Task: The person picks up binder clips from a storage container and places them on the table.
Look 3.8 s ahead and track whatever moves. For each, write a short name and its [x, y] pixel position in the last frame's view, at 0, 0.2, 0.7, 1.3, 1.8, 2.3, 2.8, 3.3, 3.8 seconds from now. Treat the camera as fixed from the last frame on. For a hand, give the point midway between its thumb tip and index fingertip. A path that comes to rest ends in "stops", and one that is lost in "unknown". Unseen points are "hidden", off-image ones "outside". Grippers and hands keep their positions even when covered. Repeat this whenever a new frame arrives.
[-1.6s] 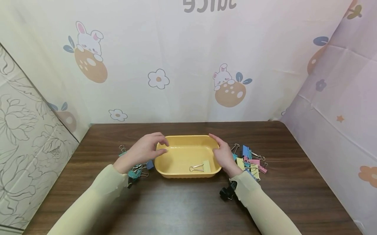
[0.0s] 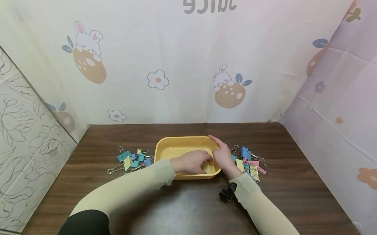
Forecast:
large pale yellow binder clip: [207, 168] [207, 168] [206, 166] [205, 161] [195, 150] [176, 148] [156, 149] [141, 149] [137, 154]
left hand: [215, 169] [215, 169] [213, 169] [214, 163] [204, 152] [185, 148] [164, 149] [148, 150] [144, 154]

